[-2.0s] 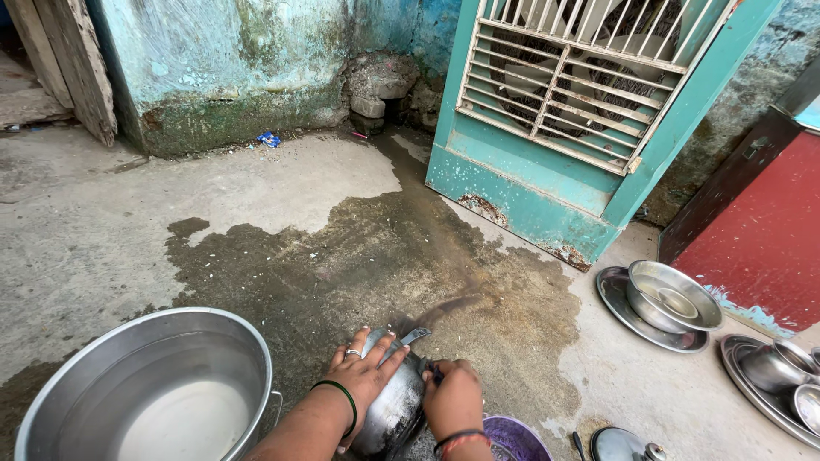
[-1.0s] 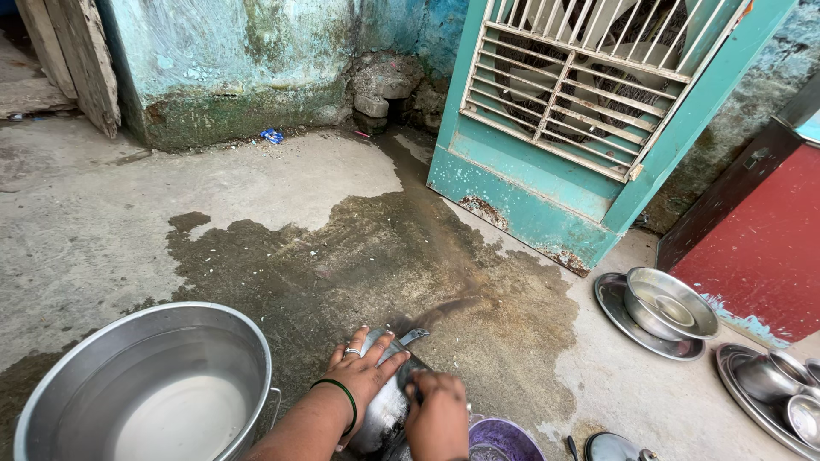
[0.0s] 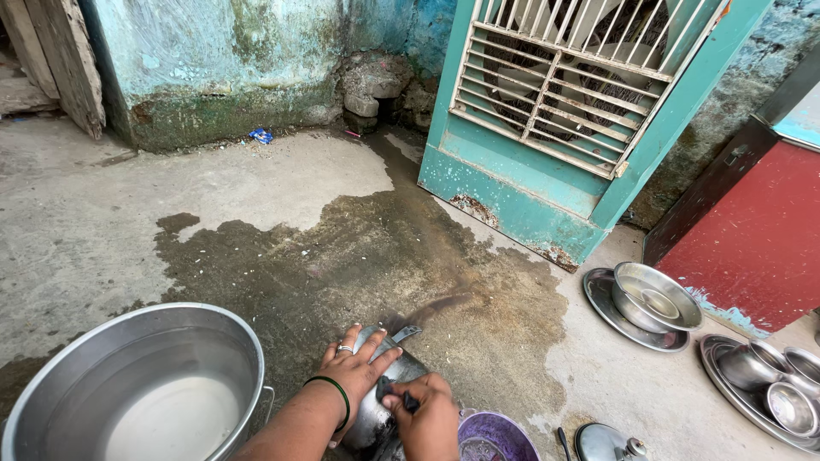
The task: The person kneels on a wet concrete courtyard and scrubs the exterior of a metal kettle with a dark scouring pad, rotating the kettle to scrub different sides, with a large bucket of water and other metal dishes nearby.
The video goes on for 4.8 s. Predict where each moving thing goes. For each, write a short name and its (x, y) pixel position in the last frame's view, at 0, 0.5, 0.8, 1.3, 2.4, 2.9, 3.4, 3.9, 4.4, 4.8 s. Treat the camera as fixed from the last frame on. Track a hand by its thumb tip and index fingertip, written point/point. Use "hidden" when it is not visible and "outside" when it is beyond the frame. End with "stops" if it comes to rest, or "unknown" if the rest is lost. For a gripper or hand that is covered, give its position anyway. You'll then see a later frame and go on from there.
dark scouring pad: (395, 393) (385, 400) (417, 368) (412, 369) (397, 396) (415, 384) (396, 389) (397, 393) (411, 381) (389, 389)
left hand: (337, 442)/(399, 350) (333, 440)/(398, 350) (331, 441)/(397, 347) (334, 442)/(394, 344) (337, 436)/(396, 344) (338, 428)/(396, 348) (339, 425)/(395, 345) (337, 433)/(394, 344) (337, 437)/(395, 343) (336, 440)/(394, 345)
right hand: (386, 395)/(398, 382) (384, 410)/(393, 396) (403, 373)/(412, 367) (402, 373)/(410, 366) (395, 408)/(400, 395) (398, 391)/(407, 382) (392, 399)/(398, 387) (399, 402)/(403, 389) (402, 380)/(411, 373) (395, 398)/(395, 386)

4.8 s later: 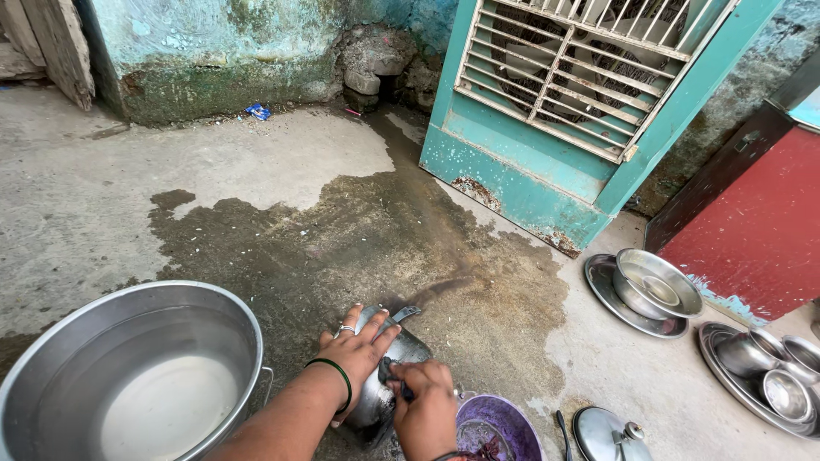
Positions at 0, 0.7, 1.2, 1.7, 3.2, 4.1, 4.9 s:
metal kettle: (377, 378) (381, 377) (377, 376) (376, 374) (379, 367) (379, 369) (380, 356)
dark scouring pad: (389, 374) (418, 349) (414, 355) (418, 356) (417, 339) (414, 337) (371, 378)
left hand: (335, 424)/(394, 329) (336, 425)/(393, 327) (375, 314)/(351, 332) (369, 304)/(349, 328) (366, 298)/(353, 321) stops
right hand: (395, 383)/(396, 371) (407, 348)/(417, 343) (401, 353)/(409, 348) (402, 354)/(413, 348) (406, 341)/(417, 337) (404, 341)/(413, 336) (387, 393)/(379, 381)

